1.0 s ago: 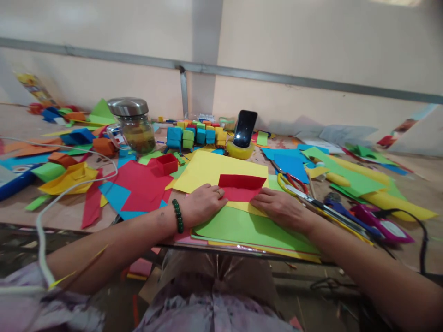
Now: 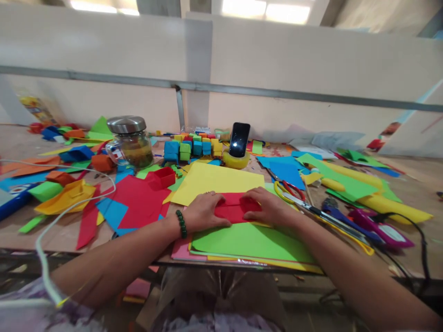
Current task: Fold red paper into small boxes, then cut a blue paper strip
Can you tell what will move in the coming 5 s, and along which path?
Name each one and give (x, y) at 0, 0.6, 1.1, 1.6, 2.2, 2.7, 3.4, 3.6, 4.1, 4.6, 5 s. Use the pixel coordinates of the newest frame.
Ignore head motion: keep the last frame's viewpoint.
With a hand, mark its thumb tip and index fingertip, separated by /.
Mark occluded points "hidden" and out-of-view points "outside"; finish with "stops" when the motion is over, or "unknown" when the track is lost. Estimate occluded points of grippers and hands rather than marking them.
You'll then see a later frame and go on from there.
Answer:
creased red paper sheet: (235, 207) (236, 204) (248, 216) (248, 212) (248, 211) (249, 212) (251, 215) (233, 216) (238, 209) (238, 204) (236, 205)
left hand: (232, 224)/(225, 202) (238, 253)/(246, 214) (226, 225)/(225, 226) (234, 215)/(223, 222) (241, 247)/(246, 231) (230, 226)/(218, 225) (219, 199)/(225, 202) (204, 184)/(219, 184) (233, 223)/(230, 226) (226, 216)/(227, 214) (219, 210)/(222, 204)
right hand: (244, 216)/(241, 200) (251, 212)/(247, 215) (283, 230)/(257, 221) (265, 220)/(267, 226) (263, 225)/(255, 220) (284, 240)/(271, 239) (264, 202)/(257, 196) (258, 233)/(245, 219) (249, 226)/(245, 226) (254, 221)/(246, 218) (249, 208)/(248, 205)

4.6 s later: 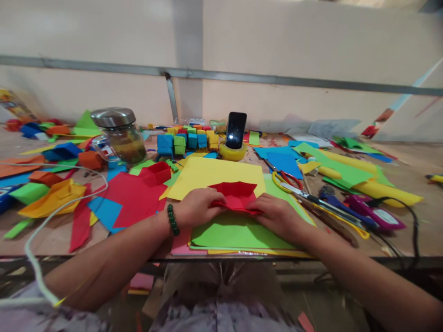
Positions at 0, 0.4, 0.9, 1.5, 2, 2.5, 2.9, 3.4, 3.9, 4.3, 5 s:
creased red paper sheet: (236, 196) (234, 197) (235, 195) (234, 201) (237, 211) (243, 211) (245, 210) (237, 211) (232, 211) (236, 211) (237, 210)
left hand: (224, 209)/(226, 207) (217, 203)/(220, 197) (223, 216)/(218, 204) (228, 236)/(222, 215) (226, 226)/(221, 222) (228, 229)/(231, 213) (229, 219)/(228, 218) (215, 201)/(217, 191) (195, 203)/(201, 195) (235, 240)/(240, 235) (238, 233)/(235, 214)
right hand: (253, 212)/(245, 210) (248, 200)/(246, 197) (267, 207)/(261, 211) (259, 211)/(253, 209) (247, 203)/(248, 200) (271, 194)/(266, 190) (278, 189)/(275, 196) (257, 195)/(250, 196) (237, 196)/(239, 194) (234, 196)/(232, 193) (229, 201)/(227, 196)

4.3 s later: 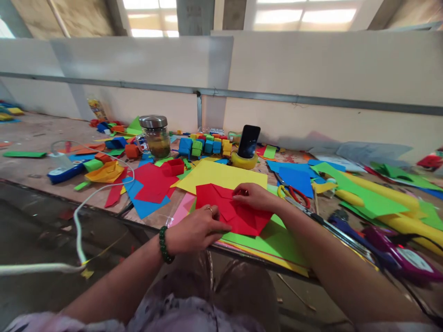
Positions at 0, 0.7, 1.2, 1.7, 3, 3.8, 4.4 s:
creased red paper sheet: (232, 210) (233, 210) (231, 210) (231, 210) (233, 174) (223, 205) (229, 210)
left hand: (223, 232)/(229, 231) (228, 228)/(231, 212) (229, 235)/(231, 214) (230, 235)/(231, 214) (222, 167)/(220, 168) (225, 194)/(233, 181) (224, 198)/(228, 195)
right hand: (234, 198)/(234, 196) (228, 200)/(228, 197) (228, 199)/(226, 188) (229, 203)/(226, 194) (233, 185)/(232, 185) (235, 203)/(234, 207) (249, 187)/(242, 175)

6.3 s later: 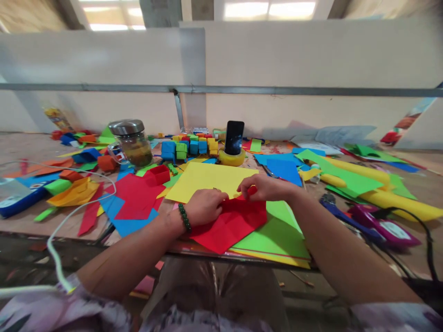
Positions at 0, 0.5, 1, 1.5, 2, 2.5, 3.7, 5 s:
creased red paper sheet: (229, 221) (231, 222) (232, 215) (226, 229) (233, 230) (240, 243) (242, 239) (235, 234)
left hand: (220, 205)/(224, 204) (221, 205)/(222, 207) (221, 201)/(226, 199) (228, 200)/(233, 197) (231, 205)/(232, 203) (240, 217)/(236, 205) (231, 211)/(238, 196) (238, 197)/(232, 199)
right hand: (251, 198)/(247, 201) (255, 196)/(251, 197) (246, 192)/(247, 193) (241, 201)/(234, 200) (235, 206)/(235, 206) (242, 207)/(242, 208) (233, 204)/(232, 199) (238, 196)/(238, 195)

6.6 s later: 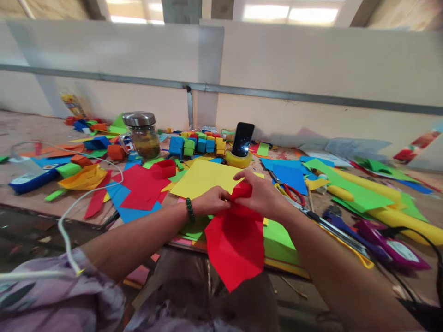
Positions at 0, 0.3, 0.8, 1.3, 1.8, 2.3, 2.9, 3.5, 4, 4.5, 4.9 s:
creased red paper sheet: (235, 238) (235, 240) (232, 206) (230, 207) (235, 204) (236, 209) (236, 220) (239, 220) (234, 207) (240, 221) (231, 193)
left hand: (233, 207)/(233, 211) (233, 209)/(231, 213) (227, 192)/(227, 192) (222, 188)/(223, 186) (224, 191)/(226, 189) (224, 195)/(233, 185) unknown
right hand: (236, 197)/(235, 182) (237, 200)/(229, 182) (246, 170)/(246, 175) (235, 190)/(240, 176) (233, 190)/(236, 185) (231, 185)/(233, 179) (237, 190)/(232, 193) (236, 192)/(238, 194) (238, 179)/(242, 176) (226, 187)/(218, 192) (237, 187)/(244, 184)

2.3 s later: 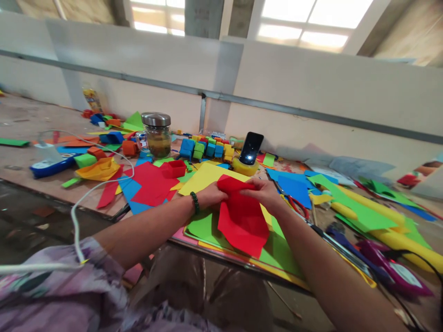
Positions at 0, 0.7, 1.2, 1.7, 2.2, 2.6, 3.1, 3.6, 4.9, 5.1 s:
creased red paper sheet: (242, 215) (242, 226) (245, 226) (240, 213) (247, 227) (237, 199) (236, 207) (237, 205) (249, 206) (242, 209)
right hand: (240, 191)/(241, 186) (245, 197)/(240, 198) (243, 198)/(245, 200) (247, 186)/(249, 184) (237, 192)/(229, 196) (244, 194)/(251, 191) (245, 193)/(248, 189) (246, 190)/(248, 190) (245, 198)/(247, 191) (246, 199)/(247, 192)

